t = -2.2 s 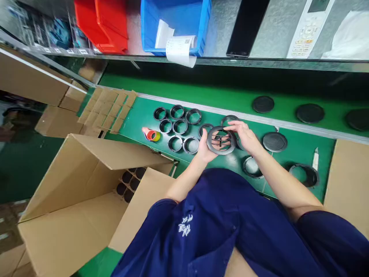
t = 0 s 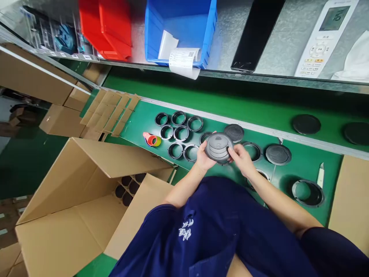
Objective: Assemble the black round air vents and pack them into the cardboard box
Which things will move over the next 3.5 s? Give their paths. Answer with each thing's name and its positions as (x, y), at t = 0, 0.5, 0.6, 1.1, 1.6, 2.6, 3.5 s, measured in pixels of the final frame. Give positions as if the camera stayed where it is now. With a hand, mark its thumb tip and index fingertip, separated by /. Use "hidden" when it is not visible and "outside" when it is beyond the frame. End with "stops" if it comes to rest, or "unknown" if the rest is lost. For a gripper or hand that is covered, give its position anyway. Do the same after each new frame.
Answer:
black round vent cover: (219, 146) (216, 164) (214, 165) (216, 161) (225, 160) (253, 150) (253, 150)
black round vent cover: (306, 124) (306, 124) (306, 124) (306, 124) (306, 124) hidden (217, 158)
left hand: (207, 139)/(217, 133) (198, 154)/(213, 147) (194, 154)/(212, 147) (196, 151)/(217, 147) (217, 150)/(230, 152) (220, 147)/(224, 149) (200, 146)/(219, 148)
right hand: (227, 149)/(231, 150) (234, 148)/(229, 139) (227, 160)/(219, 153) (235, 153)/(219, 151) (223, 170)/(226, 147) unknown

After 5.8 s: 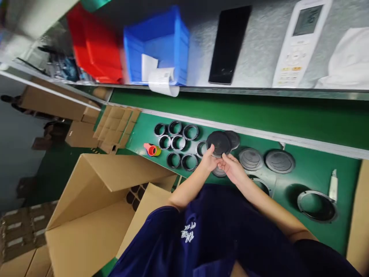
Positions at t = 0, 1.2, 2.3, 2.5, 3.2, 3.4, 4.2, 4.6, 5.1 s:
black round vent cover: (219, 143) (198, 182) (200, 149) (199, 147) (205, 150) stops
black round vent cover: (280, 161) (280, 161) (280, 161) (280, 161) (285, 150) (213, 165) (185, 183) (177, 181) (178, 176)
right hand: (224, 154)/(225, 159) (195, 189)/(191, 183) (192, 154)/(196, 140) (189, 151)/(191, 139) (288, 148)/(297, 160) (220, 171)/(228, 170) (178, 194)/(173, 187) (165, 197)/(156, 185) (167, 193)/(163, 180)

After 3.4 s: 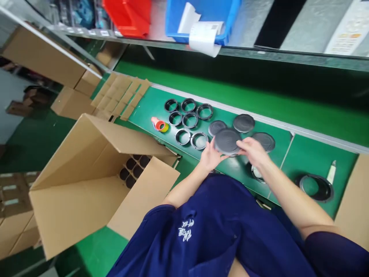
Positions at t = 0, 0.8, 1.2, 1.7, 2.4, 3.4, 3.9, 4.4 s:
black round vent cover: (230, 147) (230, 147) (230, 147) (230, 147) (230, 147) (230, 147) (208, 157) (187, 168)
black round vent cover: (227, 141) (197, 154) (191, 150) (193, 145) (192, 149) (200, 143) (212, 147) (130, 176)
black plastic vent ring: (199, 141) (199, 141) hidden hidden hidden hidden hidden (127, 181)
left hand: (208, 141)/(219, 138) (176, 147)/(192, 143) (172, 140)/(189, 136) (169, 134)/(188, 132) (171, 139)/(189, 140) (179, 155)/(180, 158) (214, 156)/(212, 139) (126, 179)/(112, 176)
right hand: (241, 140)/(246, 143) (194, 158)/(188, 152) (182, 157)/(177, 143) (194, 147)/(189, 136) (194, 143)/(189, 140) (187, 142)/(192, 131) unknown

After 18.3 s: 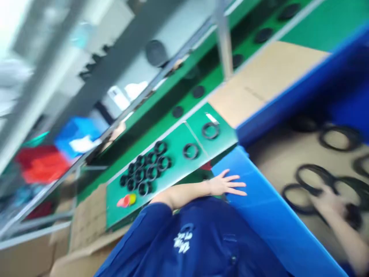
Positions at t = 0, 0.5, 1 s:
black plastic vent ring: (191, 151) (191, 151) (180, 162)
left hand: (226, 190)/(242, 195) (197, 163)/(197, 153) (178, 171)/(179, 170)

